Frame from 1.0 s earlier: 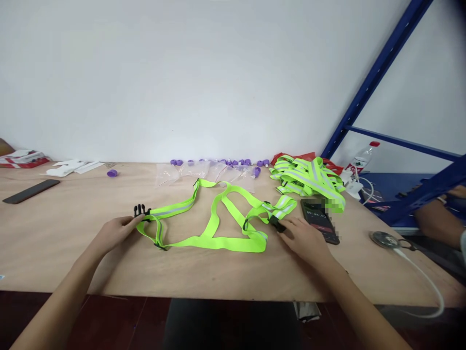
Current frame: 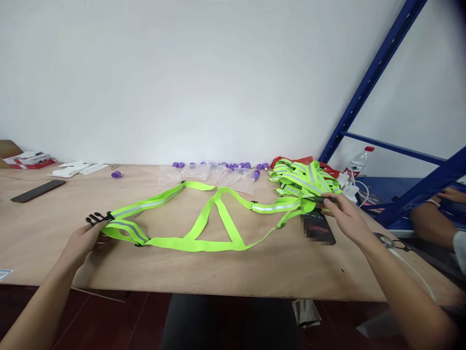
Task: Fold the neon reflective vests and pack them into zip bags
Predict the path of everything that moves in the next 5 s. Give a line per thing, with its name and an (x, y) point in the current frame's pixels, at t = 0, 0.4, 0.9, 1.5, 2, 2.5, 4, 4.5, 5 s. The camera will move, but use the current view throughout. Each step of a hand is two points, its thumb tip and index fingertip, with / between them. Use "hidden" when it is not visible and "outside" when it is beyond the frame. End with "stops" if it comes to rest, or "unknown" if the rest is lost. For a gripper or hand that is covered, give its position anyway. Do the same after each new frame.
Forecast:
neon reflective strap vest: (211, 218) (210, 219) (219, 225) (220, 226) (218, 226) (220, 225) (235, 228) (234, 245) (236, 246)
left hand: (113, 218)/(110, 225) (116, 212)/(123, 210) (196, 236)/(191, 237) (207, 257)/(206, 246) (205, 250)/(203, 242) (210, 250)/(209, 243) (177, 250)/(183, 241) (171, 274)/(186, 249) (245, 307)/(261, 272)
right hand: (321, 197)/(320, 196) (324, 190)/(321, 182) (252, 235)/(245, 225) (249, 243)/(252, 225) (243, 237)/(240, 226) (240, 246)/(232, 234) (305, 242)/(297, 228) (307, 292)/(297, 265) (256, 193)/(255, 194)

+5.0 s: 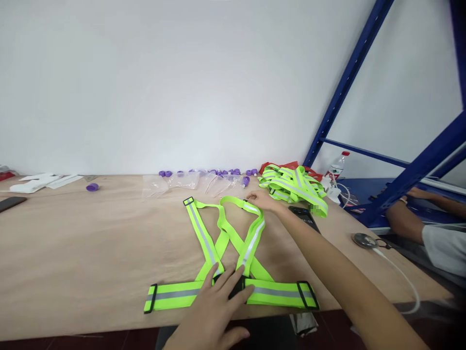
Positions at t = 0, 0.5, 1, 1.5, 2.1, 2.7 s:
left hand: (241, 332)/(257, 289) (235, 327)/(256, 290) (235, 323)/(256, 290) (242, 329)/(256, 295) (249, 330)/(255, 287) (252, 329)/(256, 284)
right hand: (247, 201)/(246, 202) (239, 205)/(239, 210) (238, 227)/(230, 227) (237, 190)/(237, 188) (216, 191)/(215, 189) (203, 195)/(197, 193)

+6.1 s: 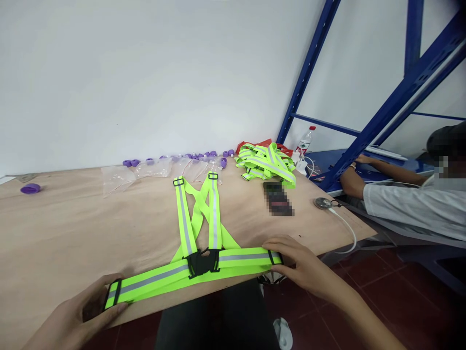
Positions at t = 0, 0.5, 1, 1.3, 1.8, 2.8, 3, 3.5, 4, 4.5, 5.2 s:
neon reflective strap vest: (199, 241) (205, 245) (202, 243) (200, 242) (203, 241) (206, 236) (207, 236) (205, 237) (202, 235) (196, 228) (198, 229)
right hand: (270, 265)/(260, 248) (278, 260)/(268, 245) (220, 285)/(212, 264) (145, 337)/(146, 299) (171, 321)/(169, 286) (237, 295)/(224, 292) (271, 260)/(272, 244) (274, 272)/(267, 249) (228, 246)/(228, 222) (186, 277)/(180, 252) (188, 286)/(172, 258)

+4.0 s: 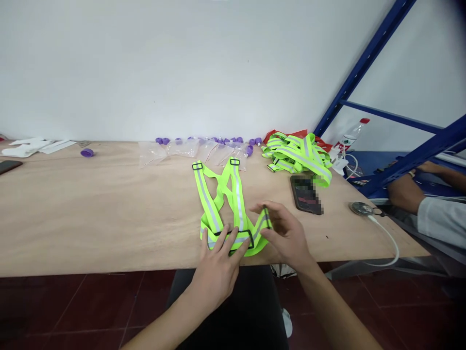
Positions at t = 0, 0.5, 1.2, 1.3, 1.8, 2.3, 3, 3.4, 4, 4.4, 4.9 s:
left hand: (235, 258)/(250, 240) (230, 259)/(239, 265) (211, 255)/(218, 253) (212, 254)/(215, 255) (217, 264)/(224, 245) (215, 264)/(226, 240) (218, 248)/(224, 238) (220, 212)/(216, 225) (220, 217)/(222, 219) (216, 224)/(217, 223) (216, 226)/(220, 221)
right hand: (254, 227)/(255, 206) (209, 247)/(204, 225) (209, 255)/(197, 228) (217, 251)/(204, 228) (239, 260)/(230, 240) (244, 261)/(236, 241) (250, 245)/(242, 238) (243, 215)/(243, 220) (241, 216)/(242, 219) (241, 218)/(238, 208) (239, 234)/(230, 222)

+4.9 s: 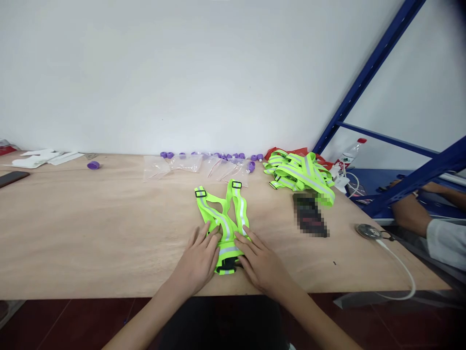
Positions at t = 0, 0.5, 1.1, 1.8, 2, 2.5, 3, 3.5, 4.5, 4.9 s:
neon reflective strap vest: (226, 230) (230, 244) (232, 250) (233, 235) (232, 234) (233, 237) (232, 240) (231, 240) (230, 227) (229, 226)
left hand: (217, 248)/(222, 241) (227, 286)/(229, 242) (231, 304)/(232, 263) (226, 234)/(225, 230) (228, 235)/(230, 235) (230, 249)/(235, 235) (228, 268)/(227, 231) (218, 279)/(219, 243) (218, 218)/(214, 221) (226, 233)/(219, 233)
right hand: (241, 256)/(232, 243) (240, 298)/(234, 260) (257, 287)/(240, 273) (238, 235)/(241, 230) (242, 237)/(242, 240) (242, 266)/(239, 245) (243, 270)/(239, 249) (244, 267)/(238, 246) (236, 222)/(243, 223) (239, 235)/(239, 228)

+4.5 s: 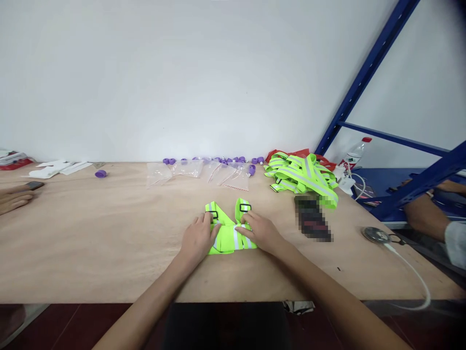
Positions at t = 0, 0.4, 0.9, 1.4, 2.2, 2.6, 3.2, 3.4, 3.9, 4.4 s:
neon reflective strap vest: (230, 231) (229, 231) (230, 232) (230, 222) (234, 224) (240, 224) (241, 217) (242, 218) (240, 219) (240, 221)
left hand: (218, 223)/(214, 226) (225, 238)/(219, 238) (219, 238)/(220, 237) (219, 209)/(223, 207) (235, 239)/(236, 213) (245, 241)/(242, 209) (239, 229)/(242, 208) (239, 226)/(243, 209) (238, 231)/(240, 203) (237, 233)/(239, 211)
right hand: (236, 227)/(243, 228) (239, 240)/(239, 232) (246, 236)/(242, 230) (240, 212)/(242, 211) (242, 211)/(243, 215) (239, 204)/(243, 205) (242, 203)/(234, 205) (241, 205)/(230, 210) (239, 214)/(237, 202) (237, 215)/(236, 207)

